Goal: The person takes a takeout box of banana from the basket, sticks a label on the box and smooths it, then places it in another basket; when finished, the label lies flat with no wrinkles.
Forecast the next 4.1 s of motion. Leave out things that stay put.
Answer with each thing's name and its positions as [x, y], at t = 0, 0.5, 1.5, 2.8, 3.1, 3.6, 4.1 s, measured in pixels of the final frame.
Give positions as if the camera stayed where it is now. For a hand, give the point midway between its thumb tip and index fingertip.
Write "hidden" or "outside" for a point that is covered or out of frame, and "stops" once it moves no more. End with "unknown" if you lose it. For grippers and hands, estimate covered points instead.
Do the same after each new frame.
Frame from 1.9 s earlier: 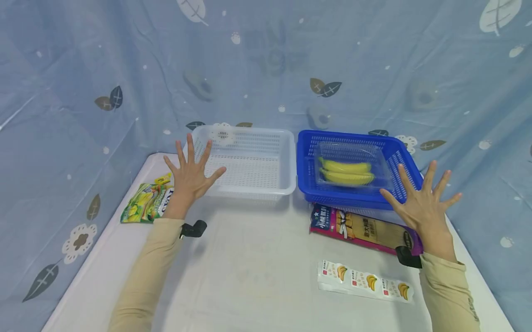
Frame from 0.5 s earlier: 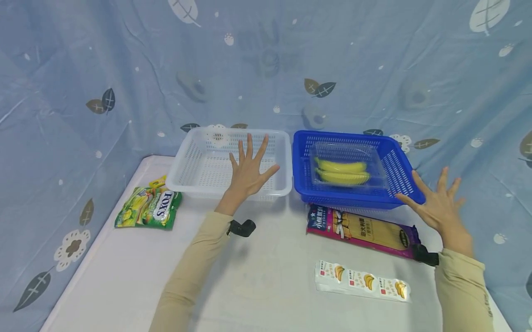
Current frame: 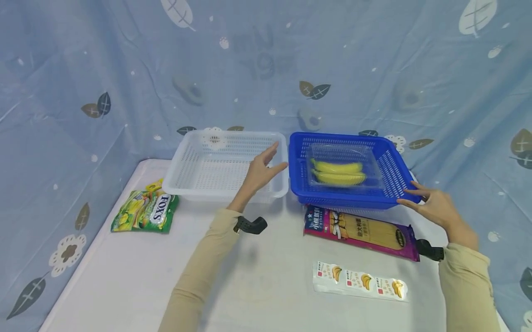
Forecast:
clear plastic box of bananas: [342, 170] [342, 170] [342, 170] [347, 169] [348, 168] [350, 166] [352, 163]
left hand: [284, 151] [303, 158] [323, 152] [333, 164] [339, 166] [336, 166] [332, 165]

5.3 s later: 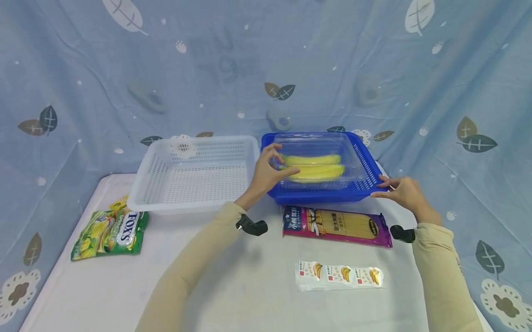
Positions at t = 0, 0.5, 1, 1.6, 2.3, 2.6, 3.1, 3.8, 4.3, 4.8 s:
clear plastic box of bananas: [316, 163] [305, 171] [303, 180] [298, 197] [278, 237] [259, 253] [237, 257] [216, 255] [215, 250] [214, 242]
left hand: [292, 168] [278, 179] [271, 192] [260, 217] [236, 269] [221, 285] [199, 291] [178, 288] [176, 279] [177, 269]

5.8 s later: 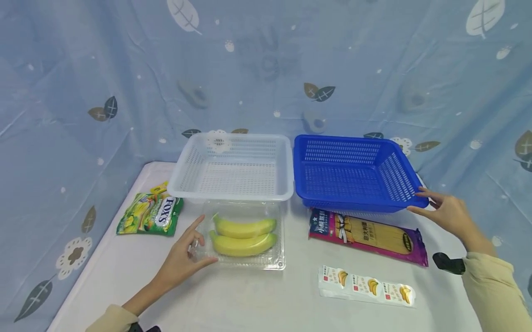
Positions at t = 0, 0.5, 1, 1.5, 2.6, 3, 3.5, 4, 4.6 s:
white banana label sticker: [336, 276] [336, 276] [336, 276] [336, 276] [336, 276] [336, 276] [335, 277] [350, 276] [357, 267]
left hand: [210, 255] [209, 249] [233, 248] [290, 267] [329, 279] [325, 278] [324, 277] [324, 278] [328, 272]
right hand: [417, 204] [432, 207] [416, 234] [409, 250] [371, 276] [362, 278] [351, 277] [359, 277] [366, 271]

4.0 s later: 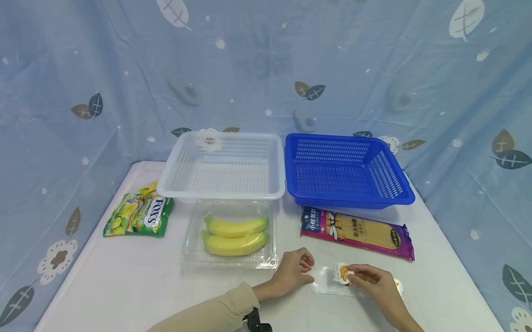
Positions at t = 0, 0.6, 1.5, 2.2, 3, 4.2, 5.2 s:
white banana label sticker: [341, 272] [348, 263] [338, 246] [331, 244] [309, 234] [271, 225] [239, 222]
left hand: [316, 275] [320, 268] [235, 243] [197, 257] stops
right hand: [350, 273] [357, 266] [349, 249] [343, 246] [319, 235] [283, 225] [251, 221]

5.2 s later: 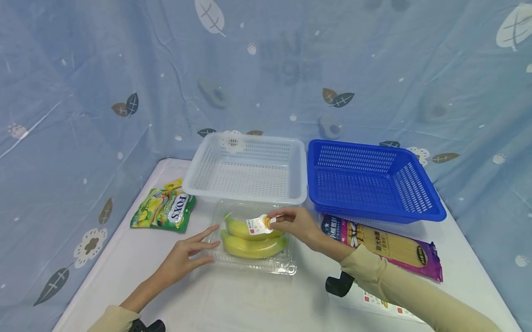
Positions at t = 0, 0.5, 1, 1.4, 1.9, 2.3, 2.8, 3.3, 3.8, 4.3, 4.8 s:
left hand: [217, 255] [217, 255] [217, 254] [217, 254] [218, 254] [217, 254] [217, 254] [217, 254] [218, 254] [217, 254] [202, 225]
right hand: [271, 224] [265, 226] [257, 224] [256, 226] [252, 226] [256, 212] [255, 216] [252, 226] [247, 238] [262, 250] [276, 253]

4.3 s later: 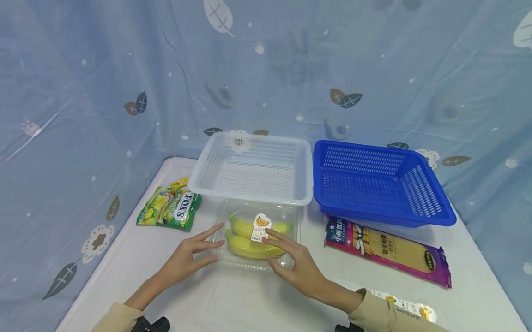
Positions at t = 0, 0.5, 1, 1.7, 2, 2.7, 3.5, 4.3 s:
clear plastic box of bananas: [258, 236] [258, 236] [258, 236] [258, 235] [256, 235] [258, 241] [259, 237] [258, 218]
white banana label sticker: [261, 228] [261, 228] [261, 228] [260, 228] [258, 228] [262, 232] [265, 224] [265, 204]
left hand: [222, 253] [207, 224] [199, 189] [204, 189] stops
right hand: [266, 251] [281, 253] [282, 251] [276, 246] [273, 253] [284, 264] [290, 259] [290, 231]

